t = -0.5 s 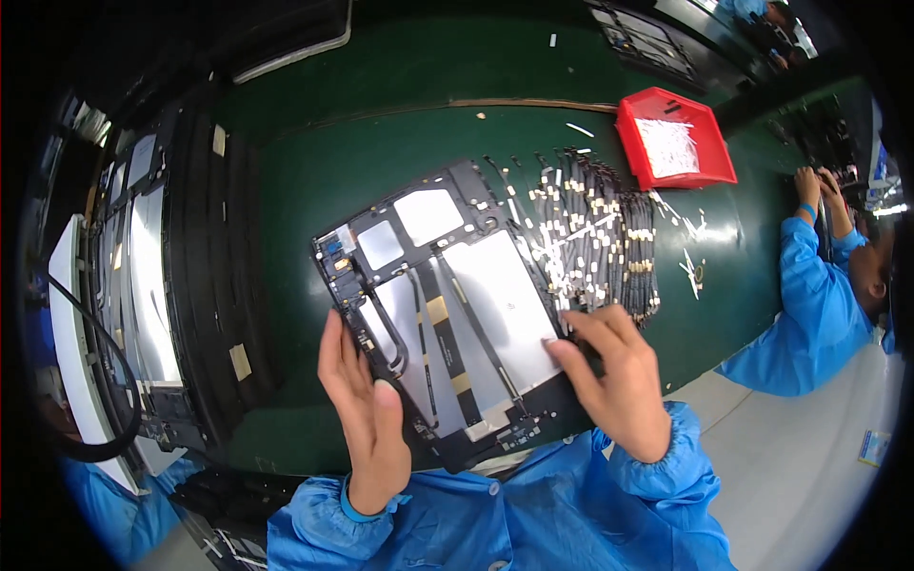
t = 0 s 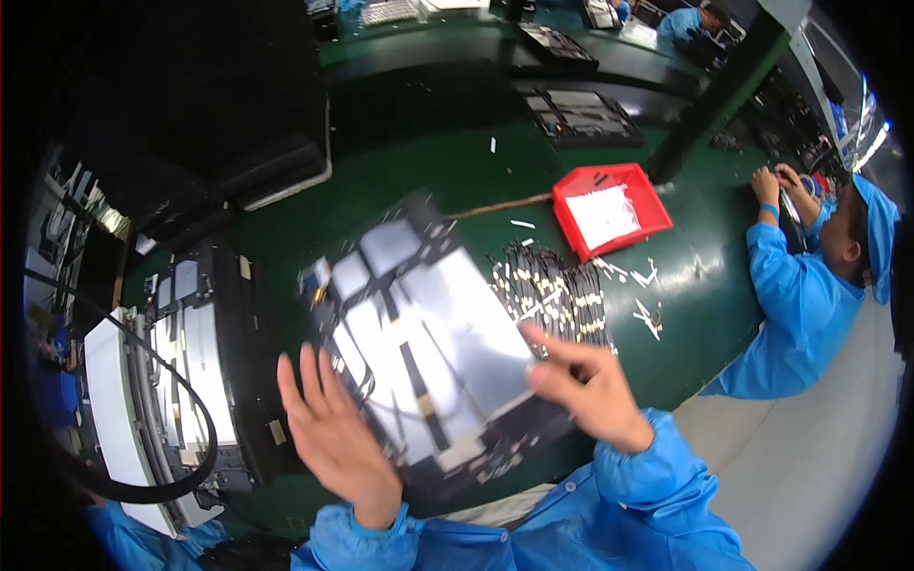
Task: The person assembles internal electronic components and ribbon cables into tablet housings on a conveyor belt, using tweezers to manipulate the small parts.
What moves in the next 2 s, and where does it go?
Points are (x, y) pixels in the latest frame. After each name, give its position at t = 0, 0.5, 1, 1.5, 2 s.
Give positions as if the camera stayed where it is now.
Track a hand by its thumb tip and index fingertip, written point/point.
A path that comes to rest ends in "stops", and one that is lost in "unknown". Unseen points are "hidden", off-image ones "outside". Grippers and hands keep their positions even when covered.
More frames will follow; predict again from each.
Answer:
black tablet housing with silver panel and ribbon cables: (426, 350) (436, 90) (432, 107) stops
left hand: (288, 414)/(286, 355) (397, 255)/(384, 226) (400, 254)/(392, 229) (419, 253)/(423, 241) (419, 256)/(431, 250)
right hand: (532, 372)/(527, 327) (490, 92)/(494, 88) (526, 84)/(533, 87) (627, 119)/(643, 124) (639, 119)/(660, 120)

